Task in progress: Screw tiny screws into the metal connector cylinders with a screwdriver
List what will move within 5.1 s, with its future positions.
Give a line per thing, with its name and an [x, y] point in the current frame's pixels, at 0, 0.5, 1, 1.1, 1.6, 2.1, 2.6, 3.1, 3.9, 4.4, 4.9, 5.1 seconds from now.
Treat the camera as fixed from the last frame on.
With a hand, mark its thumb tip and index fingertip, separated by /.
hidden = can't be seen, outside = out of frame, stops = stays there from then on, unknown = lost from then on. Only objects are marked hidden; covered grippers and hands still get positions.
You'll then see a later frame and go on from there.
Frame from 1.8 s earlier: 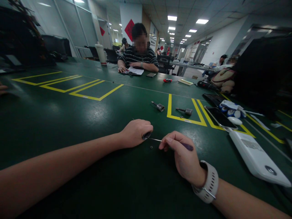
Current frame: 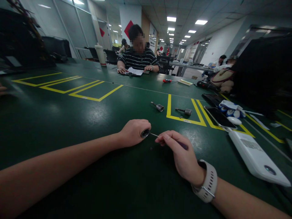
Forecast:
small screwdriver with clear purple handle: [171, 141] [162, 137] [163, 138] [163, 138] [170, 140] [169, 142] [170, 139] [166, 138] [168, 139] [168, 140] [170, 142] [171, 142]

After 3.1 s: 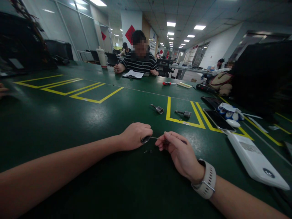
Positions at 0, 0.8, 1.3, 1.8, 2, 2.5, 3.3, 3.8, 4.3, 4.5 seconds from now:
small screwdriver with clear purple handle: [165, 140] [167, 141] [167, 142] [169, 144] [170, 144] [171, 145] [178, 140] [179, 137] [179, 137] [175, 137]
left hand: [148, 137]/[146, 140] [148, 137]/[146, 140] [149, 138]/[146, 141] [149, 138]/[145, 140] [147, 136]/[145, 139] [146, 136]/[145, 139] [152, 144]/[154, 138] [151, 145]/[153, 146] [154, 144]/[156, 141] [151, 132]/[153, 135]
right hand: [164, 132]/[160, 140] [164, 133]/[159, 142] [164, 134]/[157, 143] [164, 136]/[157, 145] [165, 136]/[160, 145] [167, 136]/[164, 147] [167, 129]/[172, 141] [174, 125]/[175, 137] [168, 129]/[165, 130] [165, 130]/[161, 130]

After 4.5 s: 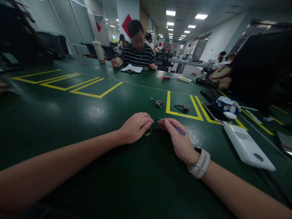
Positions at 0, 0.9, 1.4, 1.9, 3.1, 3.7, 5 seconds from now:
small screwdriver with clear purple handle: [174, 127] [145, 140] [155, 137] [187, 140] [205, 141] [151, 146] [180, 138]
metal connector cylinder: [147, 131] [139, 124] [149, 131] [179, 132] [193, 135] [144, 139] [138, 147]
left hand: [151, 123]/[154, 126] [144, 117]/[144, 120] [149, 122]/[149, 124] [160, 134]/[160, 133] [183, 156]/[185, 151] [147, 140]/[148, 140] [138, 150]/[145, 145]
right hand: [165, 121]/[160, 121] [139, 138]/[137, 131] [149, 138]/[149, 130] [177, 140]/[178, 131] [192, 141]/[189, 131] [143, 147]/[139, 136] [168, 133]/[164, 144]

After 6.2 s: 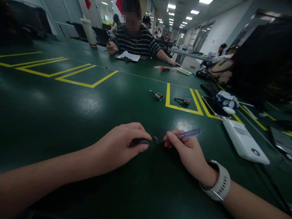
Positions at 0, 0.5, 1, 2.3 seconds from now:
small screwdriver with clear purple handle: [182, 136] [191, 178] [178, 179] [180, 134]
metal connector cylinder: [141, 142] [148, 132] [149, 136] [149, 122]
left hand: [147, 146]/[154, 143] [150, 137]/[153, 123] [153, 140]/[154, 128] [147, 122]/[152, 116]
right hand: [168, 133]/[164, 141] [171, 160]/[161, 159] [158, 160]/[152, 157] [166, 130]/[163, 138]

